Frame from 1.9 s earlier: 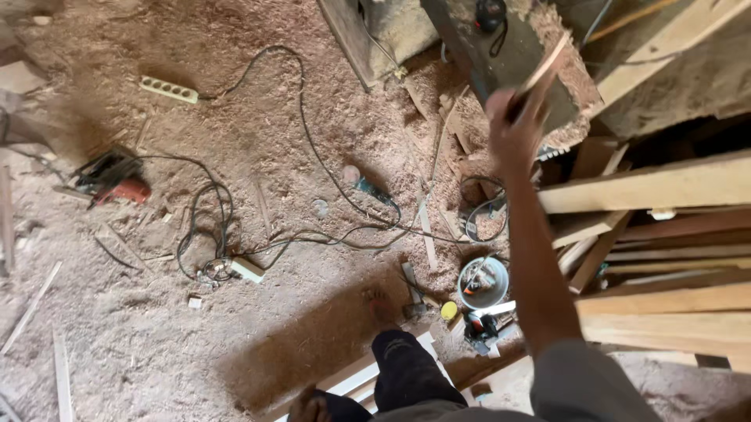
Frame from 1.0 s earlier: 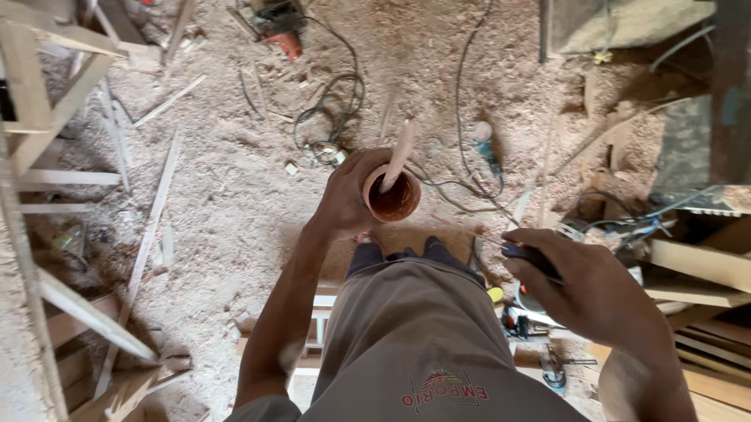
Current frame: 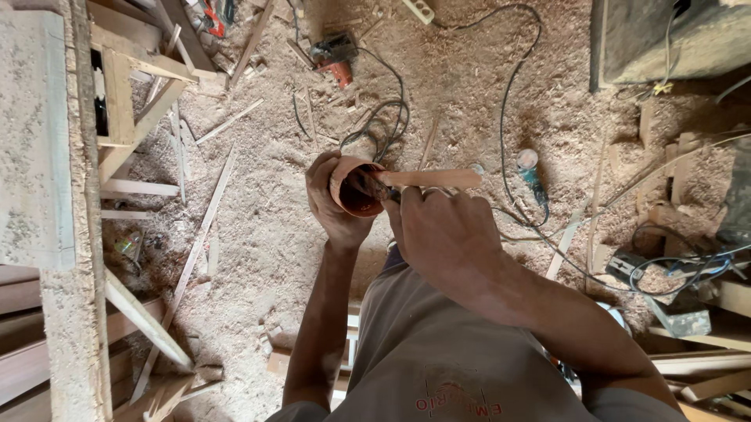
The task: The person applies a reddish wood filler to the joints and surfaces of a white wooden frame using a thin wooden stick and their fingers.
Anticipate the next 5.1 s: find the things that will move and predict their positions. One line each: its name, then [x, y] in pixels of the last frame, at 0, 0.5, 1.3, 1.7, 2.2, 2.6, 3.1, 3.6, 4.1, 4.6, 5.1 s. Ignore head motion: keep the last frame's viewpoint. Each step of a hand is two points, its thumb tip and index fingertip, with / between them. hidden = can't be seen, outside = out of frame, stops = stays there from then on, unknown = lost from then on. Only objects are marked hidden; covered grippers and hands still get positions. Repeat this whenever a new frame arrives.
orange cup of wood filler: [358, 188] [393, 183] [380, 196] [293, 252] [223, 318] [185, 306] [135, 311] [134, 379] outside [203, 420] [321, 350]
thin wooden stick: [426, 178] [464, 126] [418, 130] [299, 205] [222, 282] [201, 262] [137, 259] [120, 336] [160, 395] [161, 411] [327, 369]
putty knife with dark handle: [387, 192] [411, 173] [422, 193] [301, 250] [223, 316] [194, 317] [125, 291] [91, 388] outside [187, 395] [244, 347]
left hand: [386, 182]/[334, 161] [418, 187]/[381, 154] [404, 193]/[359, 178] [312, 229]/[261, 252] [241, 296]/[197, 325] [190, 286]/[162, 322] [136, 291]/[113, 334] [131, 352]/[115, 403] [184, 401]/outside [192, 412]/outside [306, 353]/[328, 353]
right hand: [391, 210]/[420, 213] [408, 183]/[439, 184] [425, 201]/[450, 192] [302, 260]/[309, 236] [215, 330]/[231, 311] [182, 311]/[201, 319] [127, 288]/[141, 285] [101, 377]/[80, 386] outside [172, 395]/[184, 390] [232, 347]/[241, 347]

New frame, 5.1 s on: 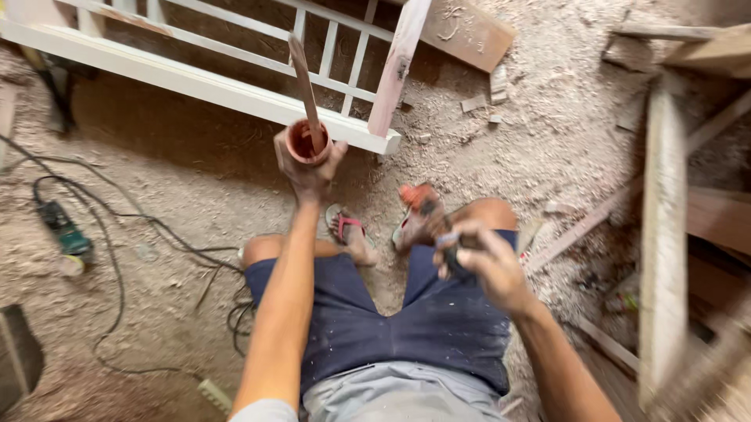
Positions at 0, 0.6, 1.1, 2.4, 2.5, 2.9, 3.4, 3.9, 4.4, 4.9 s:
orange cup of wood filler: [309, 142] [328, 96] [329, 94] stops
thin wooden stick: [305, 91] [323, 51] [326, 52] [333, 52] [333, 52] [334, 58] [332, 60] [335, 63] [334, 65] [337, 69]
putty knife with dark handle: [441, 232] [419, 73] [424, 74] [420, 87] [411, 71] [405, 93] [426, 90] [403, 96] [422, 83] [409, 78]
left hand: [344, 143]/[301, 125] [349, 95]/[319, 87] stops
right hand: [463, 250]/[450, 233] [418, 62]/[413, 65] [405, 69]/[411, 69] [408, 87]/[418, 75] [406, 68]/[416, 65] [402, 95]/[409, 88] [421, 91]/[426, 79] [399, 92]/[408, 87] [421, 81]/[422, 66] [400, 69]/[406, 86]

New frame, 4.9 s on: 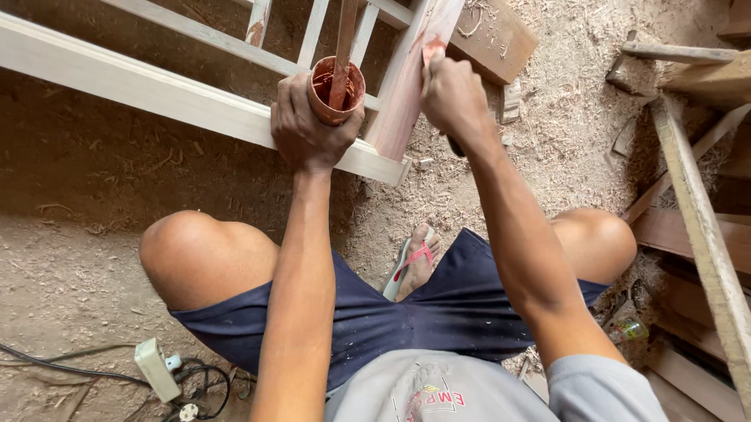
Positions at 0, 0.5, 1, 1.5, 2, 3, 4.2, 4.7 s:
thin wooden stick: [345, 49] [347, 42] [340, 34] outside outside [359, 18] [353, 13] [356, 21]
putty knife with dark handle: [440, 77] [474, 105] [505, 116] [425, 172] [436, 186] [490, 83] outside [423, 177]
left hand: [356, 93]/[309, 75] [358, 96]/[313, 76] [355, 95]/[316, 73] [363, 97]/[317, 73] [364, 96]/[318, 66] [369, 99]/[332, 75] [366, 86]/[327, 66] [360, 96]/[320, 72]
right hand: [432, 62]/[430, 89] [445, 87]/[449, 66] [451, 97]/[457, 107] [439, 141]/[421, 131] [435, 148]/[417, 160] [499, 73]/[484, 57] outside [421, 158]/[410, 173]

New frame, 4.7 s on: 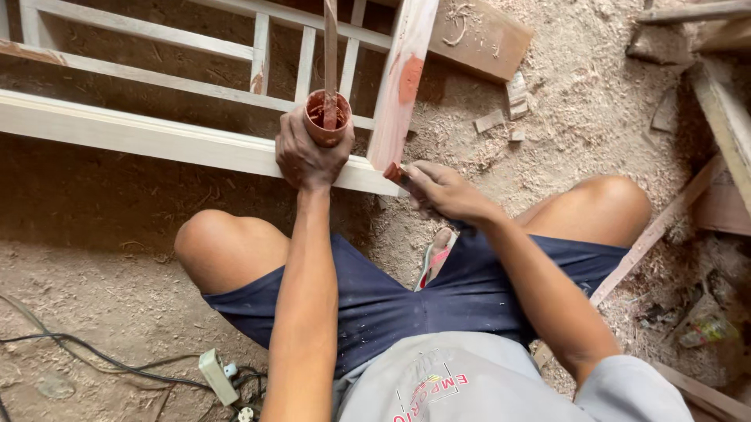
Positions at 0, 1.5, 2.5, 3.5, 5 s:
orange cup of wood filler: [327, 117] [322, 122] [237, 237] [27, 311] outside
thin wooden stick: [331, 59] [325, 88] [112, 144] outside outside
putty knife with dark handle: [413, 186] [405, 222] [426, 145] [508, 119] outside
left hand: [347, 121]/[307, 108] [344, 128]/[301, 111] [291, 231]/[198, 222] [149, 294]/outside outside
right hand: [407, 169]/[402, 184] [388, 193]/[397, 191] [427, 148]/[417, 129] [446, 121]/[442, 112] outside

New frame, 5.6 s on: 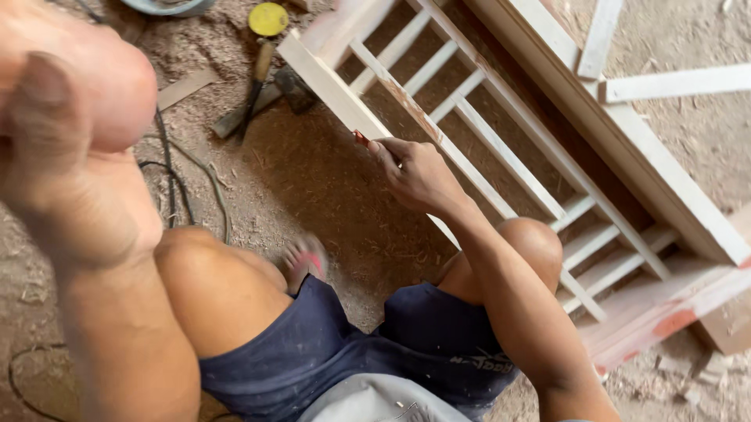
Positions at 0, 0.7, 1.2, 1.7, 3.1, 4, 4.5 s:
orange cup of wood filler: [70, 76] outside outside outside outside outside outside
putty knife with dark handle: [375, 149] [421, 186] [260, 105] [238, 55] [296, 89] outside outside
left hand: [135, 110]/[63, 63] outside outside outside outside outside outside
right hand: [373, 145]/[373, 146] [421, 158]/[414, 168] [237, 108]/[251, 124] [217, 52]/[241, 66] [299, 58]/[310, 75] outside outside

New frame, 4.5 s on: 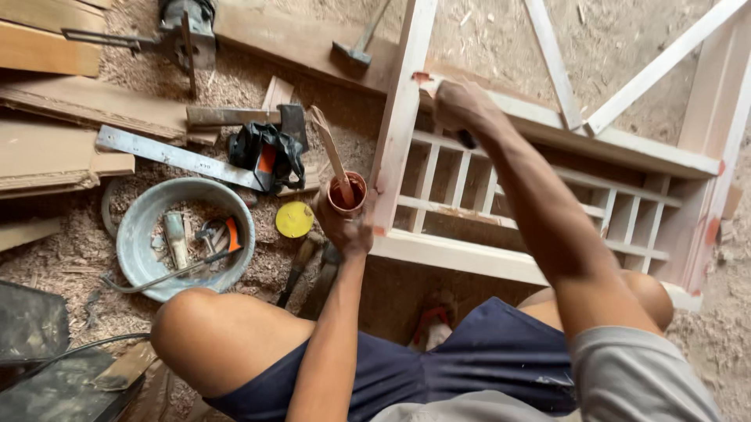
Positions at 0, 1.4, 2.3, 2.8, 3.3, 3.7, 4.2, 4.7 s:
orange cup of wood filler: [347, 193] [329, 198] [321, 201] [319, 201] [321, 199] [309, 207] [317, 202] [321, 201]
thin wooden stick: [332, 152] [302, 158] [299, 172] [298, 174] [298, 171] [274, 182] [287, 176] [292, 170]
putty knife with dark handle: [452, 115] [383, 188] [368, 117] [383, 111] [399, 128] [407, 146] [410, 179] [421, 196]
left hand: [368, 198]/[329, 178] [352, 194]/[312, 189] [344, 199]/[306, 192] [346, 200]/[306, 195] [347, 199]/[307, 191] [334, 203]/[296, 199] [342, 198]/[302, 194] [345, 198]/[305, 193]
right hand: [438, 89]/[443, 109] [389, 190]/[383, 187] [365, 159]/[358, 170] [395, 154]/[386, 168] [375, 181]/[366, 187] [389, 183]/[388, 186] [386, 185]/[383, 188] [386, 200]/[378, 193]

